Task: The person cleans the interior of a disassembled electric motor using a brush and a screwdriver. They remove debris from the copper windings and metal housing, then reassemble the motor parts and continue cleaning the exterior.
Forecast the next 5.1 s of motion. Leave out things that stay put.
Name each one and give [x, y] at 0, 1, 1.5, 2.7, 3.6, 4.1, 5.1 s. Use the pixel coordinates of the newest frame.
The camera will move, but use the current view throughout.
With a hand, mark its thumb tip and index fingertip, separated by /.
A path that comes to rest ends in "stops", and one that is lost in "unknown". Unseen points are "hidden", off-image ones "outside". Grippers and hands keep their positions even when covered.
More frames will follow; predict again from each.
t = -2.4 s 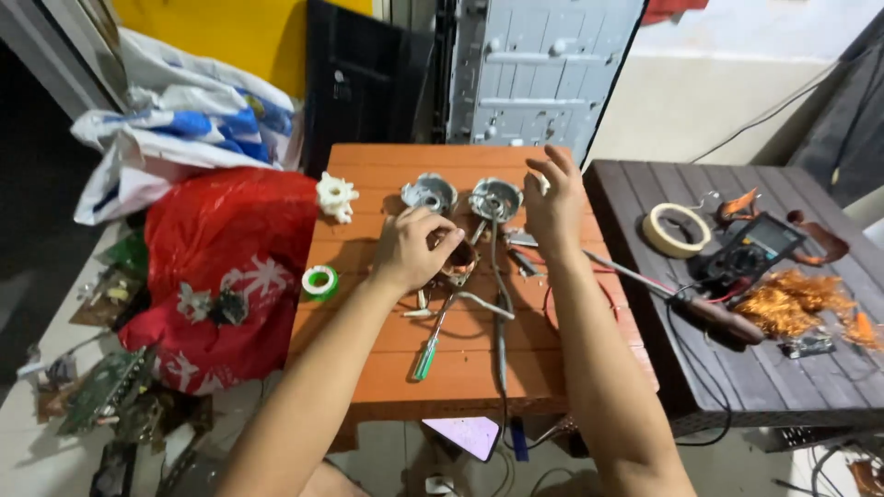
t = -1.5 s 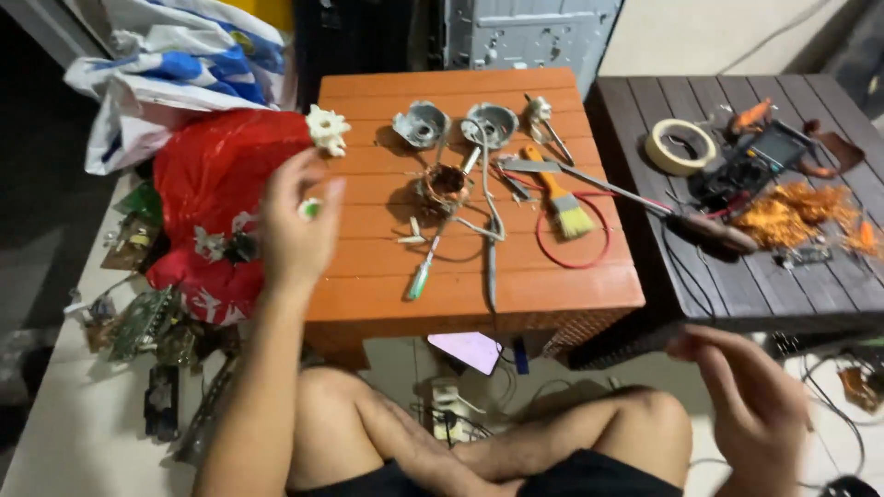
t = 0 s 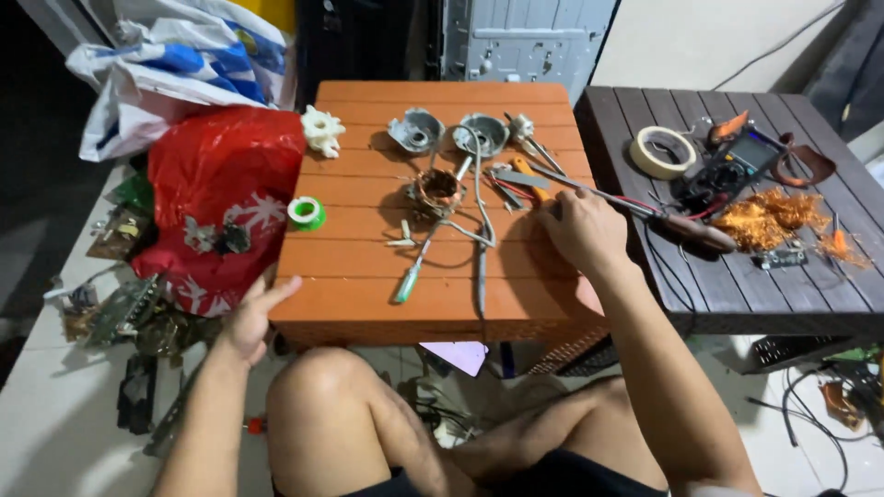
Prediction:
orange-handled paintbrush: [541, 195] [492, 97] [486, 114] [457, 139] [444, 154] [478, 137] [435, 158]
copper-wound motor stator with cable: [437, 191] [422, 161] [406, 138] [409, 150] [416, 158] [414, 145] [410, 156]
left hand: [305, 271]/[288, 250] [415, 150]/[410, 144] [399, 120]/[395, 126] [393, 121]/[394, 132] [406, 138]/[402, 127] [393, 116]/[413, 129] [393, 114]/[406, 118]
right hand: [543, 211]/[562, 201] [473, 102]/[479, 84] [463, 134]/[461, 134] [445, 143]/[447, 131] [425, 156]/[426, 141] [470, 127]/[476, 111] [421, 161]/[419, 149]

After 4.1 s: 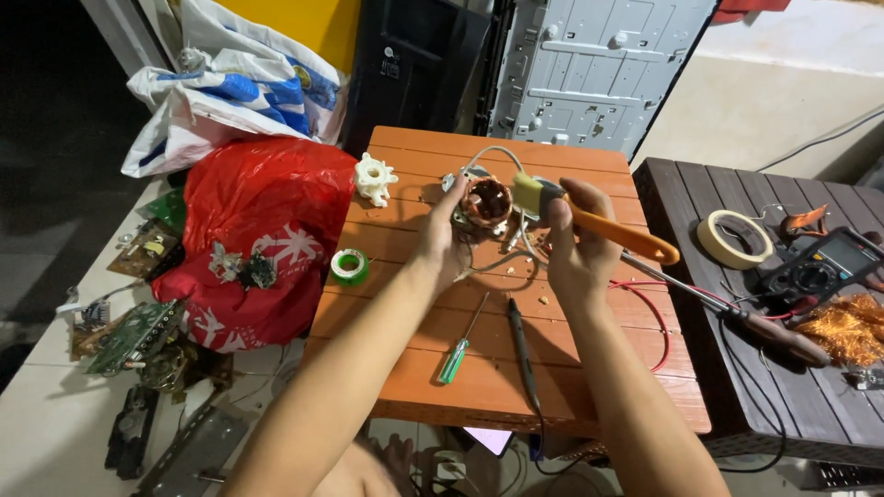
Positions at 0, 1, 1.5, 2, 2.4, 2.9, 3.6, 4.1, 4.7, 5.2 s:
orange-handled paintbrush: [591, 222] [531, 238] [598, 219] [549, 210] [560, 208] [546, 220] [538, 220] [541, 219] [546, 216] [556, 213]
copper-wound motor stator with cable: [485, 204] [486, 220] [479, 213] [489, 226] [493, 234] [487, 230] [491, 226] [486, 218] [488, 214] [489, 222]
left hand: [469, 173]/[480, 184] [477, 176]/[481, 175] [452, 150]/[453, 167] [468, 176]/[475, 174] [482, 178]/[485, 174] [482, 173]/[486, 170] [490, 177]/[475, 171] [502, 183]/[475, 168] [499, 184]/[473, 166] [463, 169]/[462, 171]
right hand: [561, 198]/[568, 181] [498, 227]/[498, 214] [594, 194]/[578, 193] [525, 211]/[516, 196] [538, 209]/[527, 212] [515, 220]/[518, 212] [509, 218]/[517, 205] [512, 218]/[513, 214] [506, 219]/[508, 212] [526, 209]/[532, 188]

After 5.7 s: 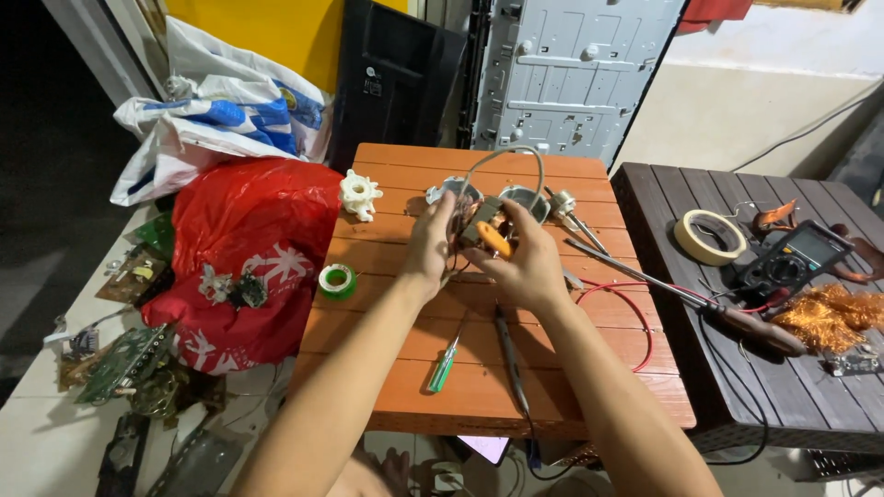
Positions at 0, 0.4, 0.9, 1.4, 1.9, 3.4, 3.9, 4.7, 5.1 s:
orange-handled paintbrush: [493, 239] [510, 230] [501, 235] [492, 250] [493, 251] [493, 249] [595, 239] [535, 243] [539, 241]
copper-wound motor stator with cable: [485, 225] [497, 215] [486, 224] [484, 228] [484, 229] [488, 221] [464, 203] [454, 226] [452, 224]
left hand: [463, 185]/[474, 190] [469, 198]/[469, 202] [463, 189]/[461, 197] [467, 196]/[459, 211] [449, 193]/[439, 193] [487, 247]/[483, 191] [454, 186]/[454, 194] [431, 173]/[466, 197] [431, 177]/[463, 198]
right hand: [467, 256]/[497, 201] [472, 245]/[508, 200] [467, 248]/[502, 204] [467, 263]/[499, 206] [466, 263]/[499, 205] [486, 256]/[502, 191] [617, 210]/[571, 192] [496, 226]/[493, 210] [504, 217]/[501, 205]

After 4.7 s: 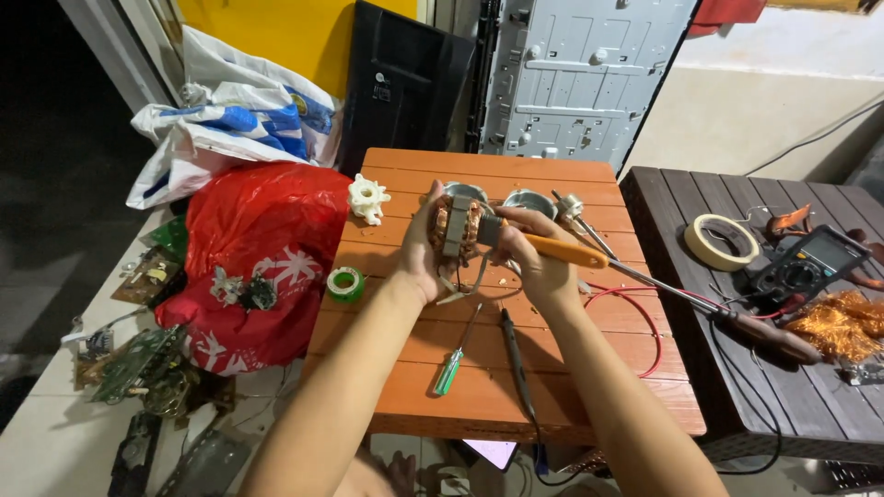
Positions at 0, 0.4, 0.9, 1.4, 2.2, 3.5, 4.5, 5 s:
orange-handled paintbrush: [539, 244] [536, 243] [559, 247] [539, 243] [488, 247] [583, 256] [548, 252] [548, 252]
copper-wound motor stator with cable: [457, 228] [455, 226] [456, 227] [470, 234] [470, 240] [427, 213] [476, 219] [614, 158]
left hand: [434, 175]/[469, 199] [434, 178]/[466, 200] [432, 175]/[451, 198] [452, 192]/[463, 197] [472, 207]/[474, 230] [385, 176]/[417, 188] [448, 179]/[466, 217] [448, 194]/[420, 189]
right hand: [499, 228]/[496, 212] [507, 219]/[504, 206] [552, 211]/[532, 209] [504, 229]/[498, 227] [501, 238]/[499, 240] [534, 215]/[526, 236] [462, 259]/[491, 200] [595, 199]/[612, 161]

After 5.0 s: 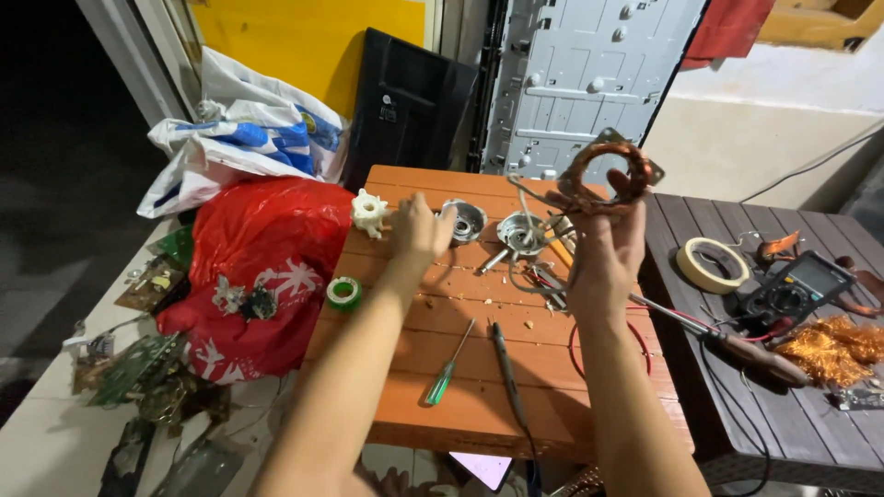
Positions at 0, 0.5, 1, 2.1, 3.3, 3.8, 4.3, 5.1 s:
copper-wound motor stator with cable: [608, 175] [575, 161] [535, 190] [489, 217] [570, 213] [565, 218] [517, 238] [502, 228]
round metal motor end cap: [463, 221] [445, 201] [466, 200] [471, 224] [467, 228] [496, 245] [491, 249] [482, 250]
left hand: [452, 208]/[426, 203] [431, 180]/[427, 189] [460, 163]/[466, 165] [477, 190]/[476, 194] [448, 176]/[474, 200] [479, 193]/[507, 218] [485, 195]/[517, 219] [481, 193]/[505, 199]
right hand: [590, 213]/[606, 178] [615, 173]/[579, 157] [574, 161]/[551, 185] [591, 180]/[589, 153] [622, 214]/[576, 202] [593, 215]/[570, 213] [539, 222]/[523, 216] [533, 240]/[527, 216]

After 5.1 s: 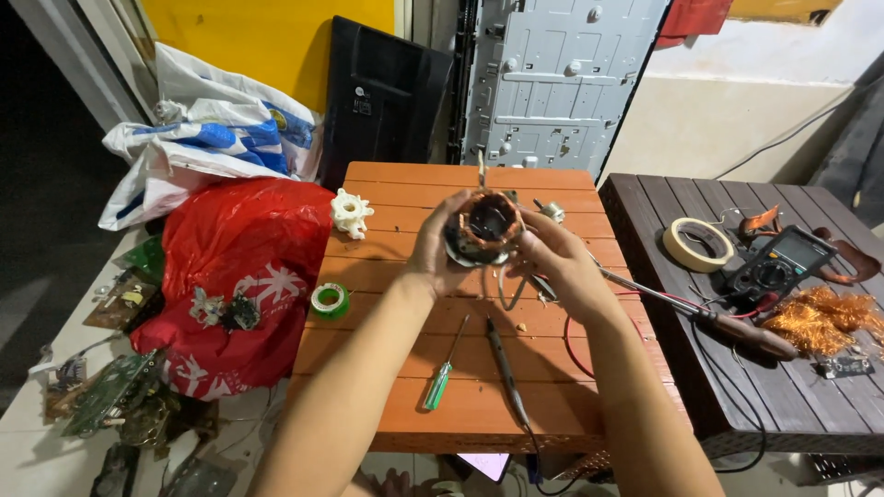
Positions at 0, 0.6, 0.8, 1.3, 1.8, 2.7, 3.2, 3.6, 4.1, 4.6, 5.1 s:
copper-wound motor stator with cable: [489, 224] [500, 222] [502, 223] [503, 222] [494, 227] [497, 227] [487, 215] [432, 186] [465, 213] [463, 219] [461, 226]
round metal motor end cap: [470, 247] [478, 244] [473, 232] [474, 227] [471, 229] [477, 227] [467, 213] [430, 214] [446, 234] [441, 222] [444, 212]
motor rotor with shaft: [552, 213] [552, 213] [552, 213] [552, 213] [552, 213] [552, 213] [552, 213] [552, 213] [555, 211] [526, 199] [489, 221]
left hand: [465, 188]/[490, 193] [477, 192]/[493, 195] [465, 188]/[484, 193] [459, 195]/[487, 186] [469, 197]/[493, 201] [464, 195]/[470, 183] [525, 224]/[497, 187] [402, 164]/[423, 157] [446, 185]/[468, 177] [461, 194]/[465, 177] [479, 201]/[473, 184]
right hand: [522, 235]/[514, 209] [528, 227]/[541, 189] [474, 256]/[522, 197] [496, 251]/[536, 191] [483, 263]/[516, 198] [489, 265]/[518, 195] [485, 256]/[520, 193] [580, 215]/[588, 189] [567, 228]/[574, 228] [556, 204]/[559, 194] [530, 216]/[526, 215]

